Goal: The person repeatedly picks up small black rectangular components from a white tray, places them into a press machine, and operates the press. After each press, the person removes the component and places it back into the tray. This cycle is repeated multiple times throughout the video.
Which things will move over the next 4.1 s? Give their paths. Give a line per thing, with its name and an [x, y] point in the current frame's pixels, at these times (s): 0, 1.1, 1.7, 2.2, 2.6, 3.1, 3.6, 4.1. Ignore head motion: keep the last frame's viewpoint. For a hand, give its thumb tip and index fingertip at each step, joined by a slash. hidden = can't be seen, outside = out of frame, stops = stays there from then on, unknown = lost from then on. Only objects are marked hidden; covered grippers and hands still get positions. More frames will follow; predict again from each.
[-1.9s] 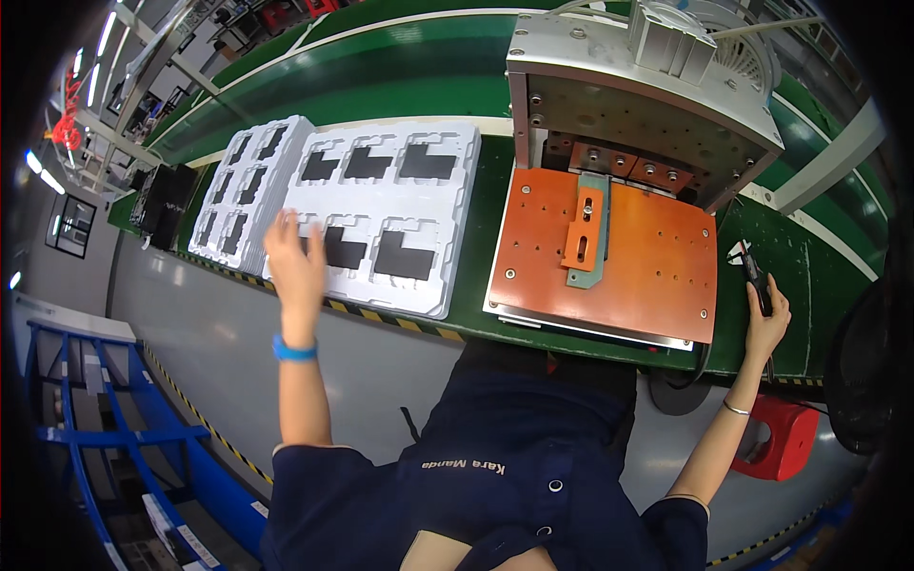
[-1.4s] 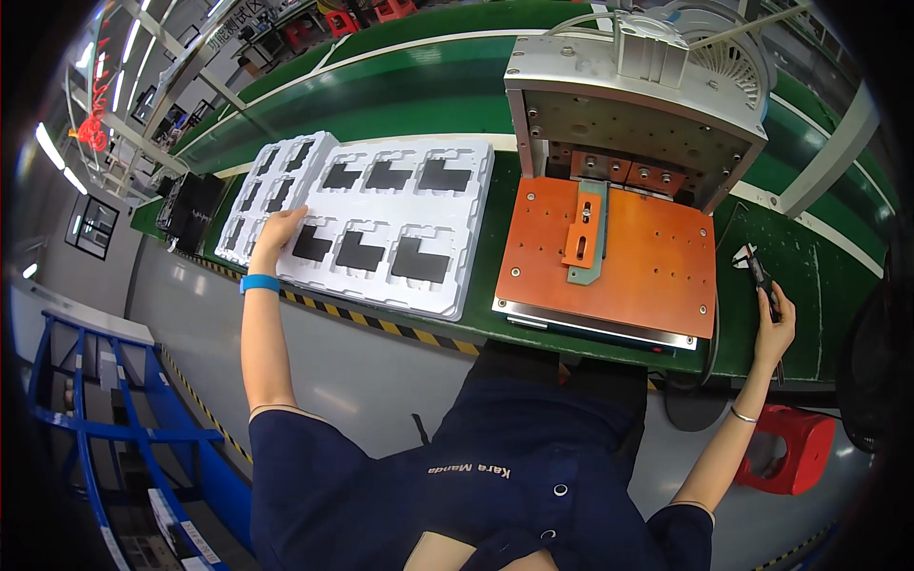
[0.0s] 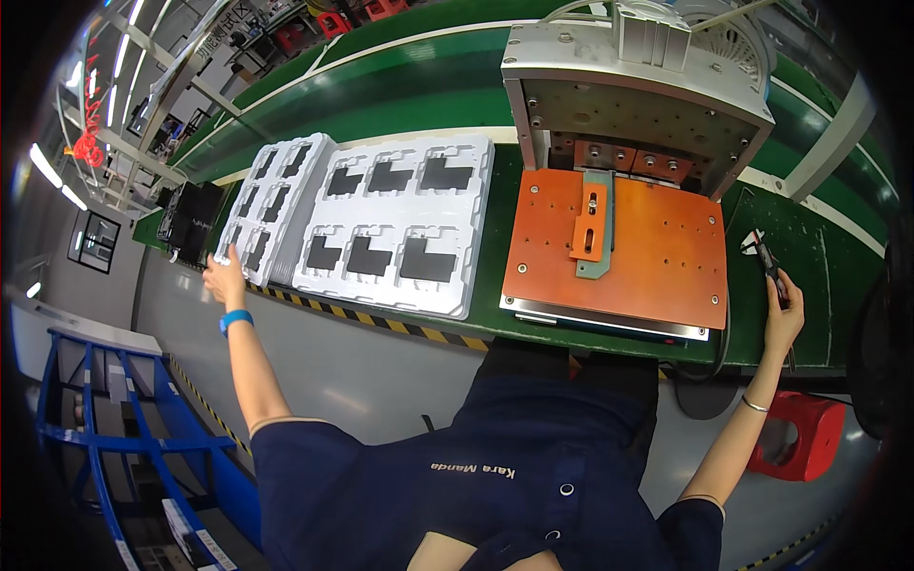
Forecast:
black L-shaped component: [446, 176] [446, 176] [446, 176] [446, 176] [446, 176] [441, 183] [442, 196] [648, 250]
black L-shaped component: [344, 183] [344, 183] [344, 183] [344, 183] [344, 183] [346, 193] [383, 191] [448, 188]
left hand: [232, 253]/[217, 259] [259, 258]/[252, 240] [263, 247]/[255, 232] [273, 251]/[260, 237] [336, 190]/[330, 186] [357, 165]/[349, 171] [369, 154]/[360, 175] [489, 191]/[470, 191]
right hand: [768, 276]/[776, 265] [768, 288]/[791, 282] [778, 282]/[794, 280] [783, 290]/[789, 283] [532, 230]/[524, 216] [447, 204]/[460, 171] [477, 202]/[471, 184] [662, 257]/[661, 239]

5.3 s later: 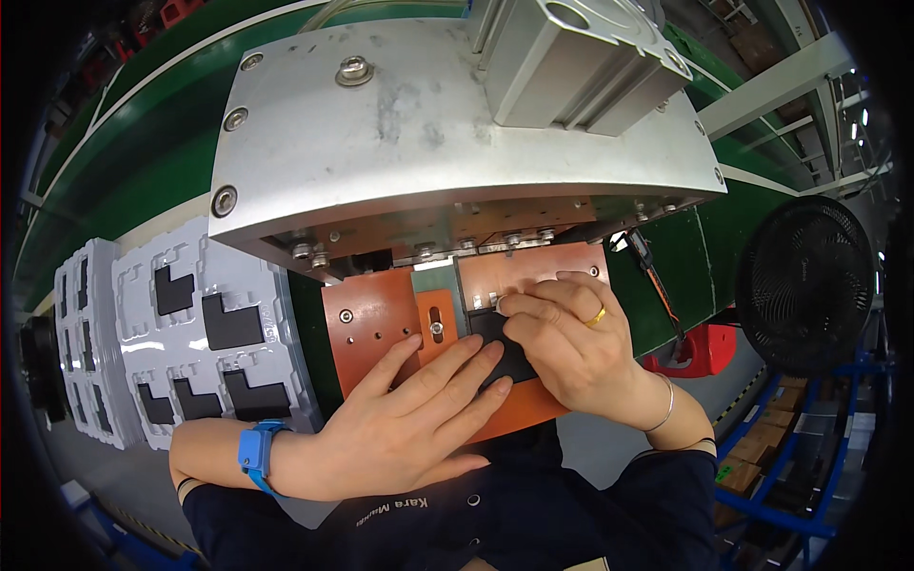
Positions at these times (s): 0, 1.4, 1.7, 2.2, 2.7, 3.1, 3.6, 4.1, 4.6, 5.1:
black L-shaped component: [506, 350] [499, 301] [499, 303] [506, 320] [505, 315] [508, 315] [505, 326] [496, 301] [516, 308] [517, 474]
left hand: [482, 463]/[497, 389] [471, 463]/[477, 350] [475, 464]/[480, 350] [476, 467]/[477, 357] [481, 462]/[483, 362] [484, 458]/[484, 360] [484, 455]/[485, 361] [483, 447]/[486, 351] [475, 433]/[485, 341] [513, 461]/[523, 426]
right hand: [521, 344]/[511, 318] [524, 338]/[522, 298] [523, 340]/[521, 300] [523, 347]/[524, 312] [522, 344]/[527, 314] [524, 346]/[530, 322] [523, 349]/[530, 329] [518, 338]/[529, 314] [522, 338]/[536, 310] [554, 467]/[559, 464]

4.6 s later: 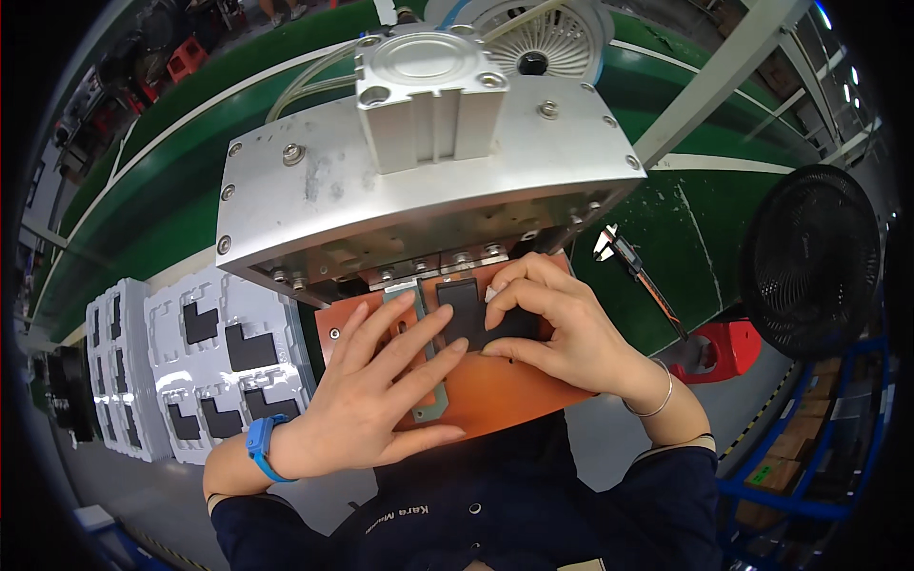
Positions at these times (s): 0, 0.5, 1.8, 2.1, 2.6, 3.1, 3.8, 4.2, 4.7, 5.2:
digital caliper: [634, 268] [634, 268] [555, 329] [552, 329] [550, 334] [546, 346] [547, 347] [686, 245] [641, 240] [638, 239]
black L-shaped component: [478, 318] [485, 472] [411, 351] [411, 350] [408, 349] [408, 348] [407, 350] [266, 364] [169, 330] [165, 337]
left hand: [457, 436]/[457, 350] [480, 456]/[496, 426] [444, 364]/[450, 351] [444, 365]/[450, 351] [440, 363]/[446, 348] [437, 359]/[444, 345] [442, 361]/[451, 349] [296, 374]/[308, 343] [166, 349]/[166, 319] [237, 358]/[224, 323]
right hand: [493, 346]/[500, 319] [517, 462]/[520, 459] [560, 357]/[583, 304] [556, 355]/[579, 305] [555, 358]/[580, 312] [551, 370]/[571, 322] [557, 369]/[580, 322] [681, 276]/[691, 249] [640, 251]/[654, 237] [639, 253]/[652, 234]

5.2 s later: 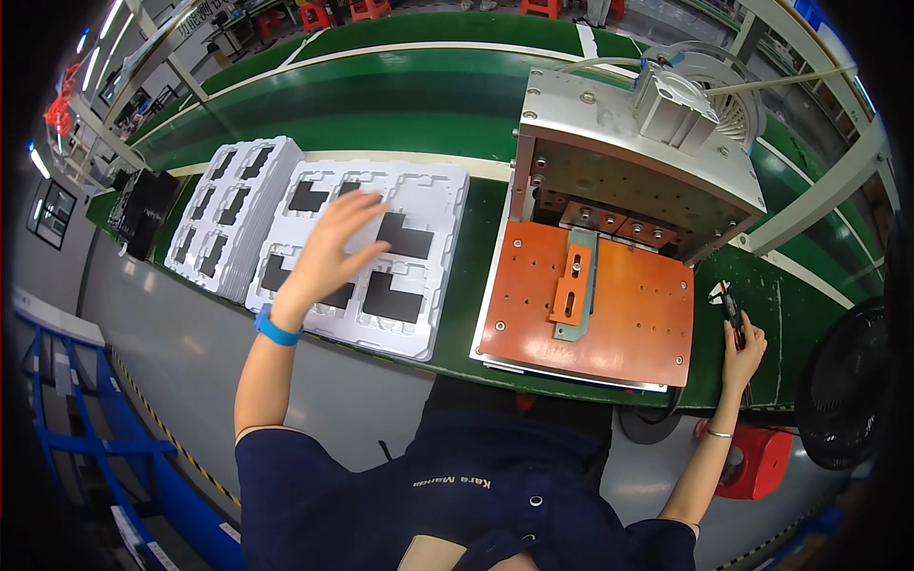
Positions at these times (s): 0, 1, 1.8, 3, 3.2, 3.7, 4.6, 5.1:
black L-shaped component: [404, 238] [429, 217] [606, 322] [613, 317] [610, 318] [605, 320] stops
left hand: [377, 244]/[385, 209] [418, 244]/[468, 208] [568, 386]/[609, 330] [574, 395]/[608, 333] [567, 397]/[607, 340] stops
right hand: [730, 325]/[745, 314] [725, 327]/[739, 319] [673, 318]/[682, 300] [638, 318]/[643, 279] [624, 330]/[627, 293] [619, 317]/[606, 284] [621, 311]/[612, 279] [628, 320]/[619, 280]

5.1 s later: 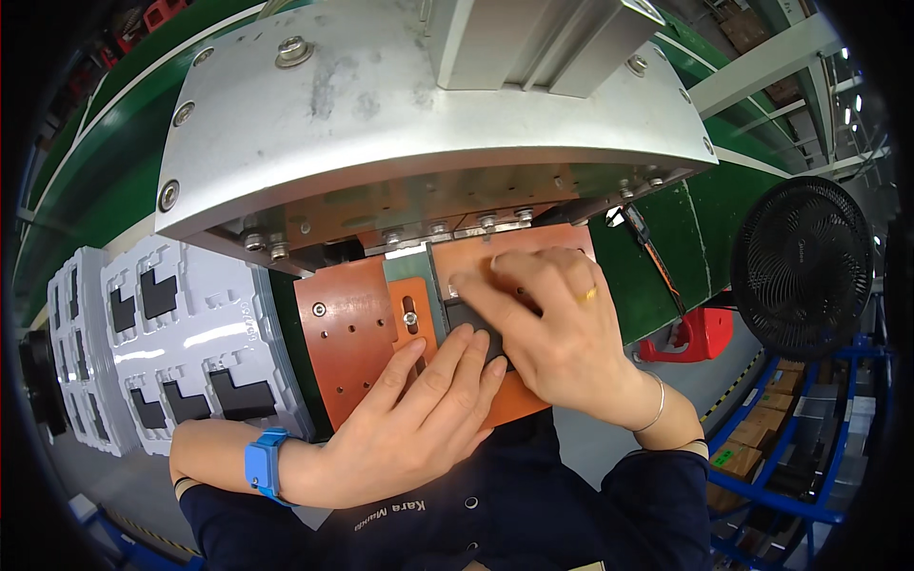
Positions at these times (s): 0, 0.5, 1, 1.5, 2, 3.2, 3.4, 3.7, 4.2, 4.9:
black L-shaped component: [474, 327] [480, 324] [481, 321] [491, 323] [479, 287] [476, 284] [474, 282] [476, 283] [481, 289] [457, 469]
left hand: [471, 426]/[487, 365] [478, 420]/[488, 361] [473, 423]/[489, 363] [475, 426]/[489, 362] [486, 450]/[474, 330] [487, 427]/[468, 325] [489, 421]/[467, 321] [486, 412]/[468, 318] [485, 409]/[477, 339] [460, 463]/[486, 424]
right hand: [514, 320]/[484, 281] [507, 329]/[498, 314] [516, 311]/[498, 285] [520, 336]/[513, 287] [513, 330]/[509, 291] [510, 327]/[511, 294] [508, 325]/[512, 291] [510, 320]/[512, 289] [513, 320]/[511, 284] [534, 432]/[523, 434]

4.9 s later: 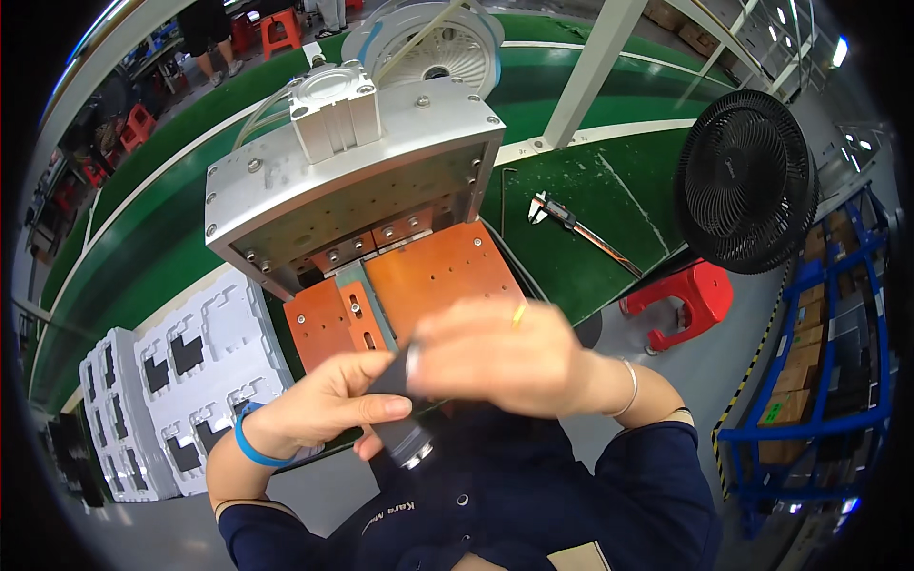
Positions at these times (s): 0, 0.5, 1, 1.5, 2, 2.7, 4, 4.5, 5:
digital caliper: [574, 226] [572, 220] [529, 277] [475, 305] [473, 304] [470, 320] [566, 206] [564, 208] [560, 212]
black L-shaped component: [400, 407] [357, 316] [356, 335] [360, 334] [359, 334] [356, 333] [236, 329] stops
left hand: [401, 401]/[429, 381] [386, 328]/[393, 310] [389, 347]/[396, 337] [390, 350]/[395, 339] [391, 351]/[395, 340] [387, 348]/[391, 335] [242, 357]/[231, 325] [203, 333]/[197, 328] [182, 312]/[178, 326]
right hand: [451, 367]/[431, 359] [590, 238]/[592, 224] [538, 302]/[544, 244] [493, 324]/[493, 272] [490, 325]/[490, 274] [490, 339]/[489, 288] [566, 216]/[580, 202] [564, 218]/[576, 203] [563, 222]/[575, 208]

